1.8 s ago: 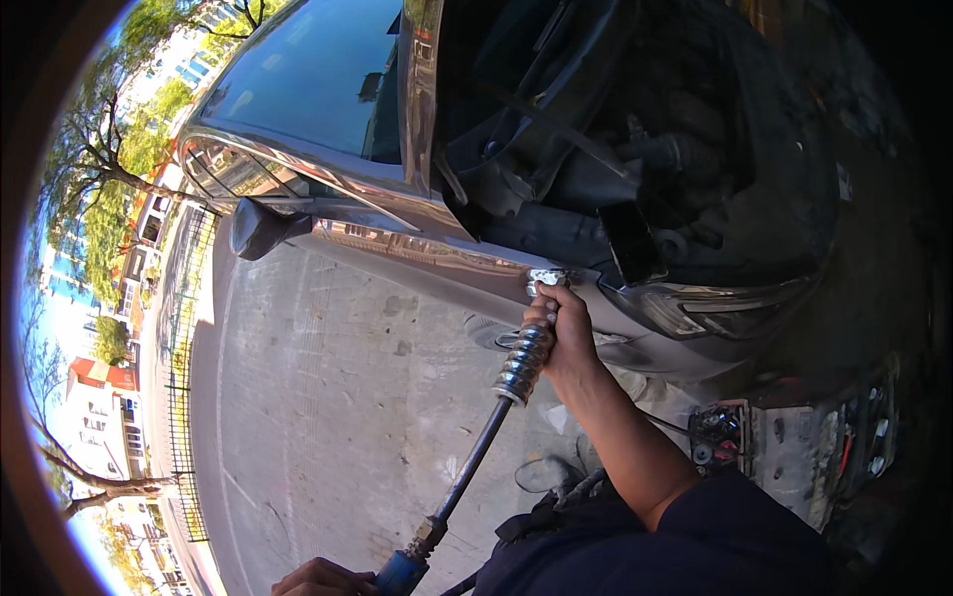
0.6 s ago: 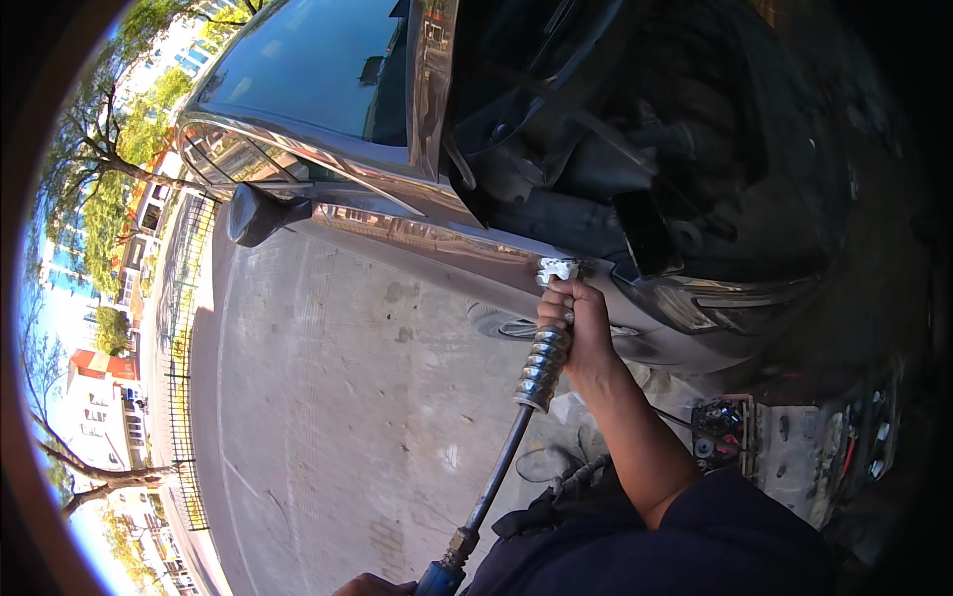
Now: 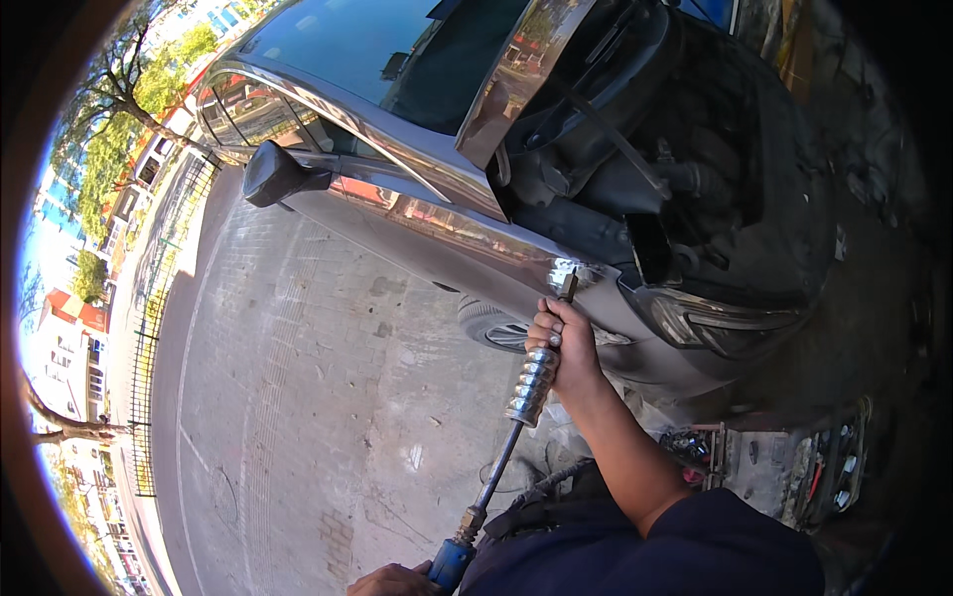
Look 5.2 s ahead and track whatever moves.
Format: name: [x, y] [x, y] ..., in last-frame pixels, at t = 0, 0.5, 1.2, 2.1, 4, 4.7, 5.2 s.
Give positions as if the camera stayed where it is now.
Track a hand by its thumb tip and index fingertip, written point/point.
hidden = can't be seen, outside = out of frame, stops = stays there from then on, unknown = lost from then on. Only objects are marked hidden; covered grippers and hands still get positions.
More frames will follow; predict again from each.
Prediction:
left hand: outside/[422, 594] outside/[427, 588] outside/[421, 583] outside/[417, 573] [439, 587]/[421, 573] [446, 593]/[424, 579] [439, 590]/[431, 577]
right hand: [549, 299]/[545, 305] [552, 296]/[549, 302] [550, 295]/[546, 300] [547, 311]/[530, 327] [557, 311]/[540, 333] [558, 311]/[541, 333] [547, 301]/[533, 315]

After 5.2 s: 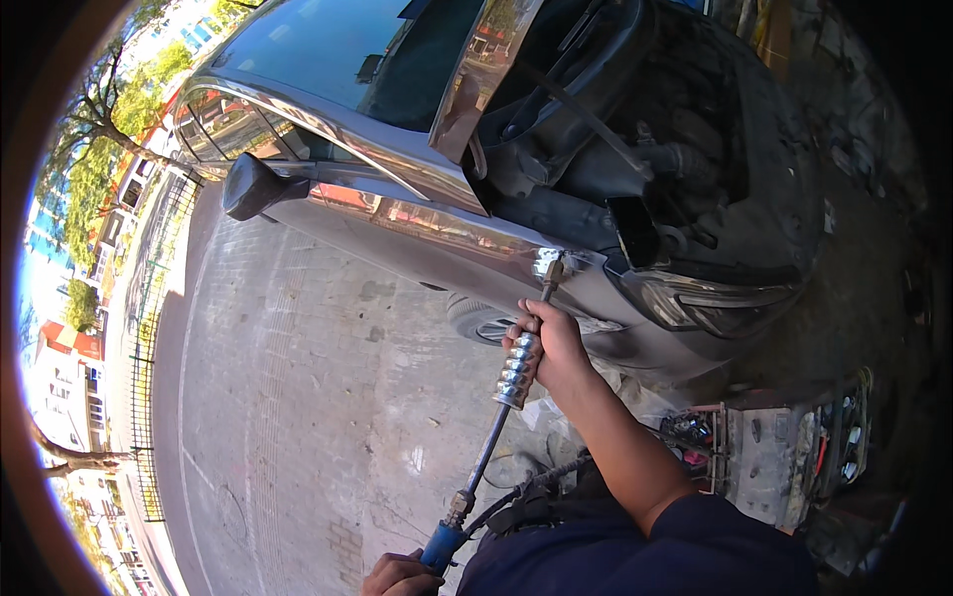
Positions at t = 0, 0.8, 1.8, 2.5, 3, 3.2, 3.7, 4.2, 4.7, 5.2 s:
left hand: [447, 593]/[437, 581] outside/[450, 583] outside/[452, 577] outside/[449, 574] outside/[450, 578] [457, 593]/[455, 575] [455, 594]/[451, 576] [456, 592]/[455, 572] [464, 594]/[458, 575] [464, 591]/[466, 575]
right hand: [535, 293]/[521, 307] [546, 286]/[534, 313] [516, 328]/[510, 343] [483, 392]/[483, 411] [489, 389]/[488, 408] [516, 337]/[513, 356] [511, 347]/[509, 364] [542, 281]/[532, 294] [551, 277]/[550, 303] [557, 280]/[559, 307]

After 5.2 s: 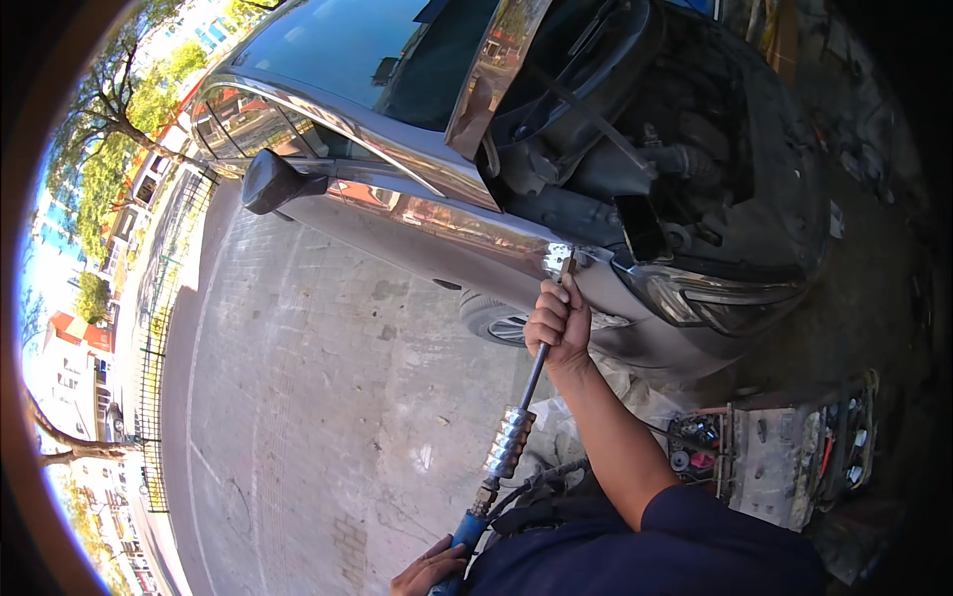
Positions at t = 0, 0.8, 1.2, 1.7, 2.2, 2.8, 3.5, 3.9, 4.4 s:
right hand: [564, 274]/[565, 299] [551, 273]/[552, 294] [552, 274]/[552, 295] [552, 275]/[550, 296] [552, 275]/[550, 296] [550, 287]/[542, 305] [509, 375]/[506, 394] [531, 332]/[526, 350] [535, 330]/[530, 347]

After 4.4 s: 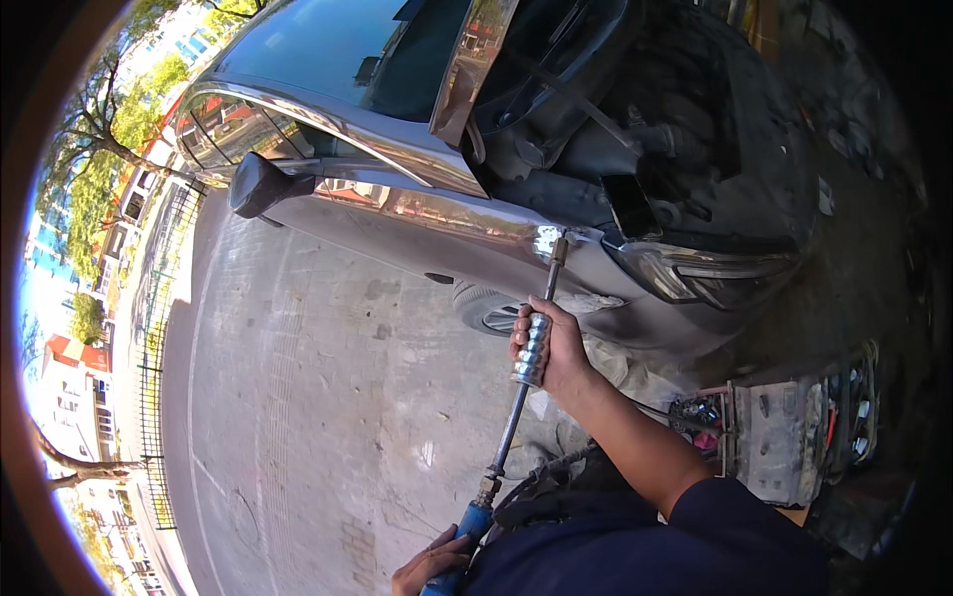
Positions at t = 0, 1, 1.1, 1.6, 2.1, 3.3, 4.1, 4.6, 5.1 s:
slide hammer dent puller with blue handle: [515, 413] [517, 408] [515, 410] [518, 409] [514, 409] [533, 404] [624, 497] [775, 463] [836, 428]
left hand: [464, 561]/[471, 556] [478, 574]/[476, 557] [474, 574]/[473, 557] [464, 569]/[470, 558] [464, 565]/[470, 555] [479, 566]/[478, 548] [498, 542]/[516, 518] [714, 498]/[738, 473] [812, 450]/[820, 423]
right hand: [532, 312]/[528, 329] [569, 238]/[566, 258] [572, 241]/[570, 261] [552, 274]/[540, 277] [539, 273]/[533, 279] [561, 273]/[556, 282] [747, 437]/[739, 443] [857, 431]/[854, 429] [859, 421]/[860, 411]

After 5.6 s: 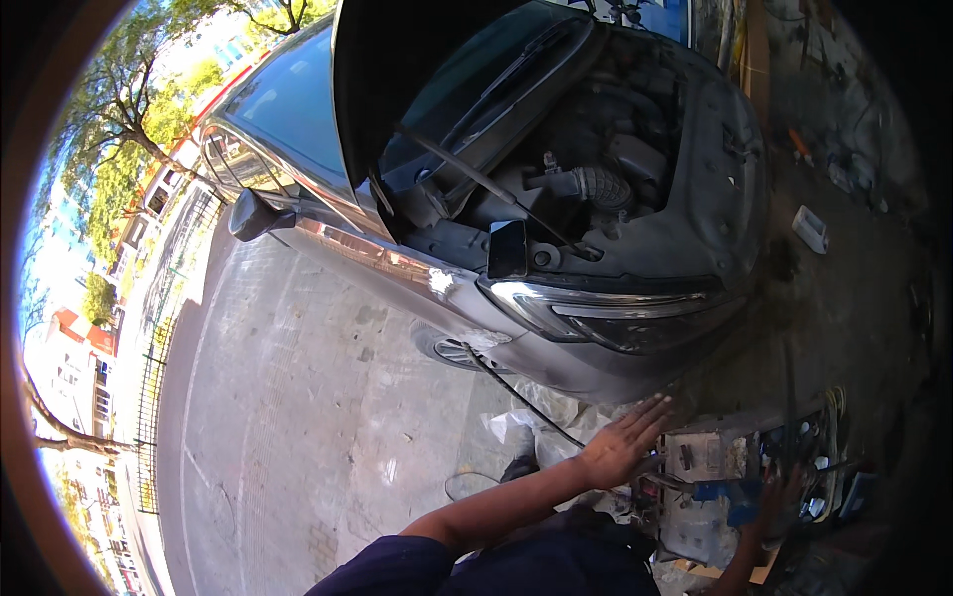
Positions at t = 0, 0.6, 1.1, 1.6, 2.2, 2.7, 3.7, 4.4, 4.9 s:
slide hammer dent puller with blue handle: [762, 496] [763, 502] [752, 512] [754, 512] [741, 505] [733, 498] stops
left hand: [655, 459]/[664, 412] [494, 330]/[475, 285] [482, 329]/[482, 295] [498, 341]/[495, 300] [470, 404]/[470, 372] [488, 446]/[490, 421] [464, 334]/[434, 297] [459, 349]/[463, 311] [412, 404]/[431, 383]
right hand: [776, 481]/[786, 467] [776, 501]/[788, 494] [770, 510]/[782, 507] [762, 511]/[774, 509] [758, 520]/[765, 519] [755, 512]/[769, 506] [718, 575]/[726, 576] [553, 577]/[558, 575] [437, 574]/[433, 571]

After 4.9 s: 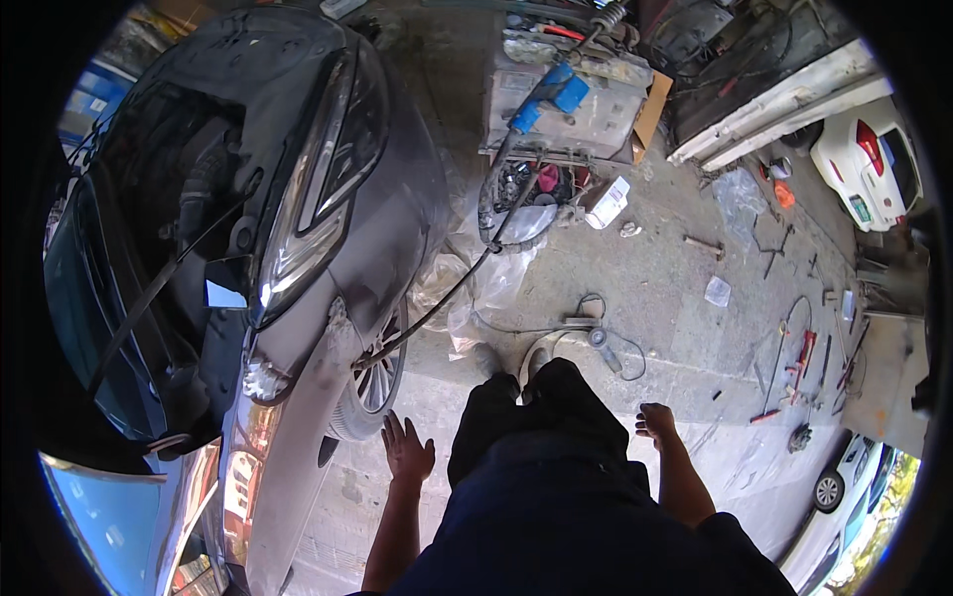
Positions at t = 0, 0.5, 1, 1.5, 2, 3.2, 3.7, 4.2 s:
angle grinder: [603, 344] [603, 344] [598, 347] [576, 374] [458, 386] [468, 349] [426, 366] [369, 412]
left hand: [430, 440]/[403, 417] [504, 425]/[476, 400] [512, 418]/[487, 390] [573, 436]/[544, 404] [516, 447]/[477, 435] [470, 391]/[461, 383] [453, 428]/[420, 414] [448, 446]/[408, 439]
right hand: [641, 405]/[637, 409] [601, 386]/[609, 380] [594, 362]/[603, 352] [577, 393]/[566, 381] [451, 419]/[446, 407] [479, 317]/[462, 346] [414, 370]/[415, 367] [364, 451]/[362, 438]

